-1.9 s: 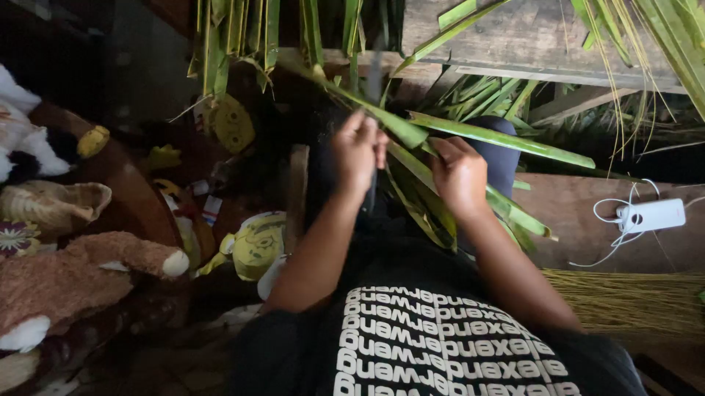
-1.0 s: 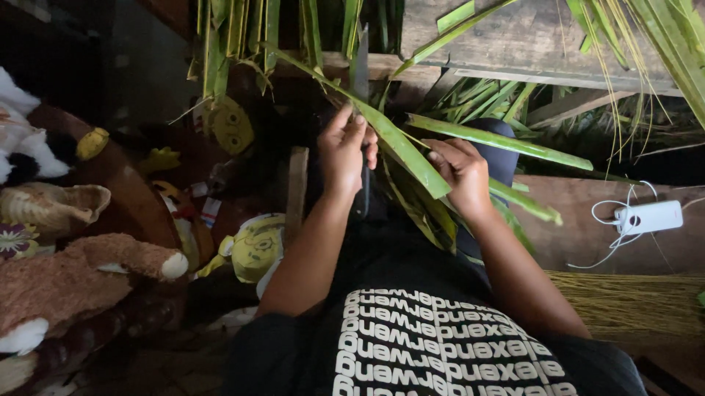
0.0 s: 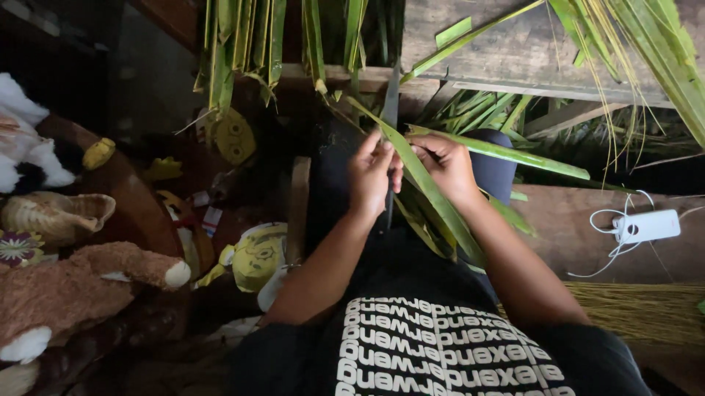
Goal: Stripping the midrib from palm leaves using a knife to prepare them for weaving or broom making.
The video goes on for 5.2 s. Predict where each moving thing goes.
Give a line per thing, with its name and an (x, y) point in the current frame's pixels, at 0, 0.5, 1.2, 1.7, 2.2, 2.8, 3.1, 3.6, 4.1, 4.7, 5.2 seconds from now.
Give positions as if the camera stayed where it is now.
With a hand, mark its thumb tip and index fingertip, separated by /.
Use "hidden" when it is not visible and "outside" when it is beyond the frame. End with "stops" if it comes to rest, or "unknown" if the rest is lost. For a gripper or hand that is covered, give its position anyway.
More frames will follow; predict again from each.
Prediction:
knife with black handle: (389, 143) (353, 123) (356, 128) (347, 128) (373, 131) (404, 147) (429, 190) (425, 178) (421, 152) (422, 170) (387, 143)
palm leaflet with thin midrib: (399, 141) (389, 122) (370, 116) (322, 115) (346, 120) (342, 110) (326, 129) (323, 117) (364, 106) (382, 117) (365, 120)
left hand: (388, 144)/(382, 127) (350, 113)/(346, 101) (354, 117)/(345, 100) (346, 134)/(343, 123) (375, 142)/(382, 123) (399, 166)/(404, 145) (422, 199)/(423, 171) (418, 185)/(418, 167) (411, 166)/(419, 158) (418, 178)/(420, 152) (385, 149)/(390, 138)
right hand: (412, 149)/(404, 145) (429, 142)/(422, 144) (440, 172)/(440, 165) (428, 205)/(420, 171) (440, 189)/(430, 179) (444, 182)/(433, 184) (435, 192)/(428, 186) (445, 183)/(438, 175) (447, 180)/(444, 171) (445, 181)/(434, 165) (438, 195)/(426, 186)

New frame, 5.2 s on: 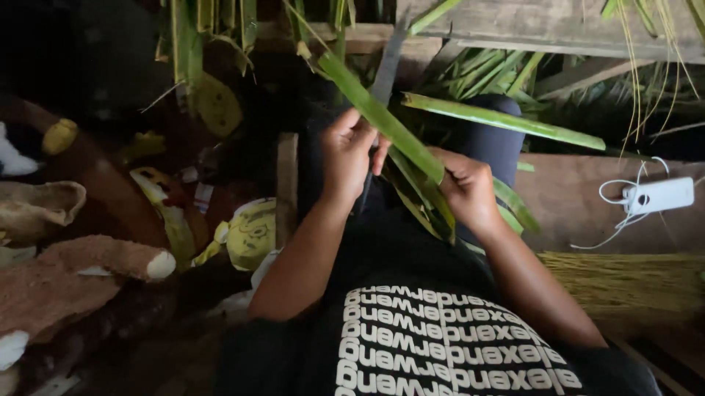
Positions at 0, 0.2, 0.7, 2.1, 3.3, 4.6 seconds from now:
knife with black handle: (378, 112) (387, 115) (375, 100) (407, 109) (409, 125) (414, 131)
palm leaflet with thin midrib: (352, 86) (353, 81) (346, 75) (384, 60) (349, 56) (358, 50)
left hand: (376, 119)/(382, 107) (382, 122)/(393, 115) (373, 108)/(379, 107) (406, 118)/(403, 75) (401, 136)/(399, 103) (411, 144)/(402, 106)
right hand: (436, 171)/(422, 161) (425, 168)/(422, 145) (442, 175)/(435, 147) (442, 150)/(436, 147) (438, 146)/(434, 139) (423, 132)/(421, 135)

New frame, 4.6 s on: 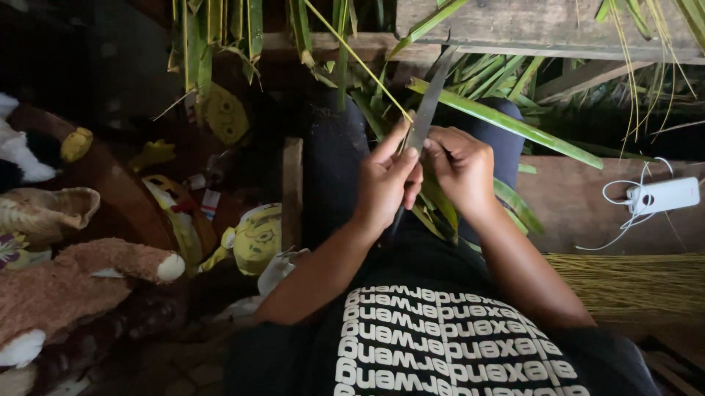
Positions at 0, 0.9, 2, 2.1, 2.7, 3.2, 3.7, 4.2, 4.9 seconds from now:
knife with black handle: (416, 141) (390, 140) (418, 149) (418, 149) (406, 139) (391, 130) (384, 121) (416, 138) (418, 129)
palm leaflet with thin midrib: (363, 66) (360, 83) (380, 71) (378, 71) (362, 65) (357, 79) (336, 54) (325, 36) (342, 43)
left hand: (414, 152)/(405, 117) (390, 141)/(379, 106) (410, 159)/(406, 122) (412, 160)/(407, 124) (402, 149)/(394, 116) (388, 139)/(378, 106) (383, 126)/(372, 94) (411, 148)/(405, 117) (413, 142)/(406, 115)
right hand: (426, 141)/(423, 144) (429, 156)/(420, 155) (432, 149)/(422, 148) (433, 147)/(422, 146) (417, 144)/(410, 137) (421, 146)/(414, 151) (432, 148)/(424, 152) (429, 137)/(424, 134) (431, 138)/(426, 132)

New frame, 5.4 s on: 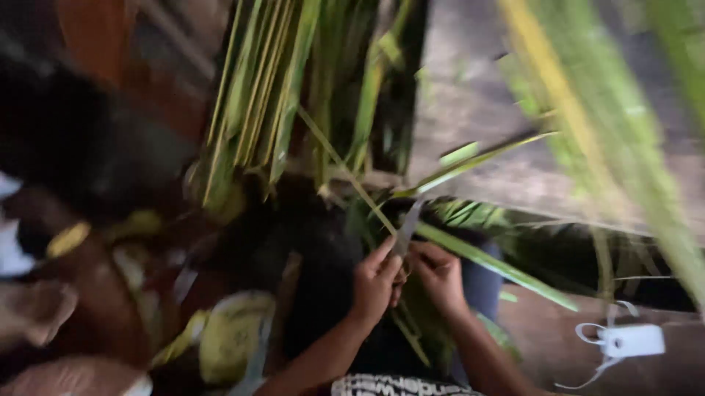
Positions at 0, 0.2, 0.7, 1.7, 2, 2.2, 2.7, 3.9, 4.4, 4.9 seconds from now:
knife with black handle: (399, 251) (395, 270) (383, 263) (362, 258) (375, 269) (350, 255) (380, 270) (387, 273) (375, 261) (361, 257)
palm leaflet with thin midrib: (347, 174) (335, 189) (344, 224) (350, 238) (352, 236) (348, 239) (352, 230) (357, 228) (353, 224) (347, 230)
left hand: (398, 258)/(393, 237) (390, 281)/(386, 262) (381, 276)/(373, 254) (361, 266)/(354, 243) (373, 278)/(367, 256) (349, 262)/(340, 239) (378, 284)/(373, 257) (384, 286)/(380, 258) (371, 272)/(367, 246) (359, 266)/(354, 241)
right hand: (408, 261)/(409, 251) (402, 279)/(401, 270) (402, 278)/(398, 271) (395, 285)/(394, 279) (391, 281)/(391, 275) (396, 288)/(397, 282) (396, 278)/(397, 273) (397, 275)/(397, 275) (397, 277)/(396, 271) (395, 279)/(391, 277)

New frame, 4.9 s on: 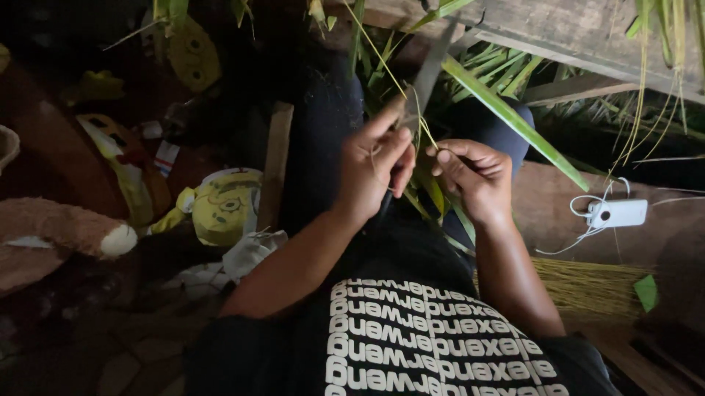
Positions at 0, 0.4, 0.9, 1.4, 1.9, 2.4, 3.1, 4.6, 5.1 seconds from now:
knife with black handle: (410, 119) (433, 142) (435, 132) (408, 101) (390, 81) (424, 109) (408, 107) (422, 154) (422, 161)
palm leaflet with thin midrib: (390, 73) (399, 67) (420, 82) (410, 94) (424, 88) (416, 73) (421, 92) (396, 90) (362, 64)
left hand: (404, 133)/(402, 93) (426, 158)/(424, 115) (426, 149)/(424, 107) (399, 119)/(395, 77) (387, 98)/(375, 51) (414, 125)/(413, 77) (410, 129)/(400, 75) (417, 168)/(417, 122) (414, 171)/(415, 135)
right hand: (441, 154)/(436, 150) (445, 142)/(442, 136) (447, 140)/(447, 133) (446, 139)/(444, 133) (449, 124)/(450, 121) (442, 120)/(442, 117) (441, 125)/(441, 122) (433, 161)/(435, 154) (429, 162)/(430, 161)

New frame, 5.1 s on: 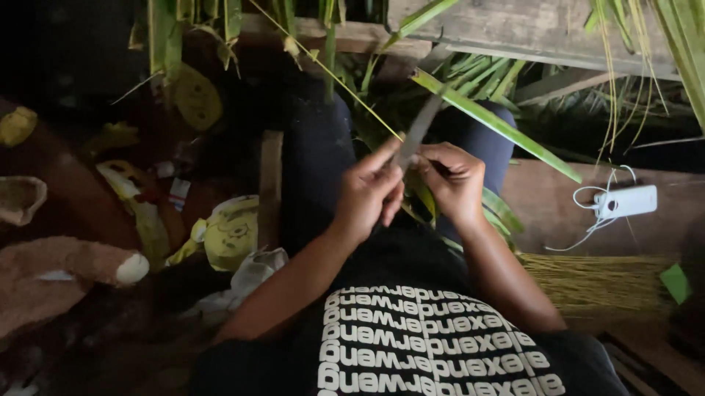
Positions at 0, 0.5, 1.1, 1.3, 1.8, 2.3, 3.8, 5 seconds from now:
knife with black handle: (403, 160) (401, 155) (361, 128) (393, 145) (359, 130) (342, 114) (406, 157) (369, 133)
palm leaflet with thin midrib: (336, 79) (346, 89) (356, 98) (368, 103) (363, 103) (355, 93) (359, 75) (363, 102)
left hand: (397, 169)/(394, 136) (397, 167)/(393, 127) (359, 134)/(358, 102) (391, 160)/(388, 123) (360, 132)/(353, 100) (341, 117)/(333, 87) (400, 168)/(394, 123) (368, 144)/(364, 111)
right hand: (412, 161)/(412, 159) (412, 159)/(412, 159) (422, 157)/(416, 149) (415, 157)/(415, 155) (419, 158)/(418, 157) (418, 151)/(415, 142) (417, 163)/(417, 156) (410, 164)/(410, 158)

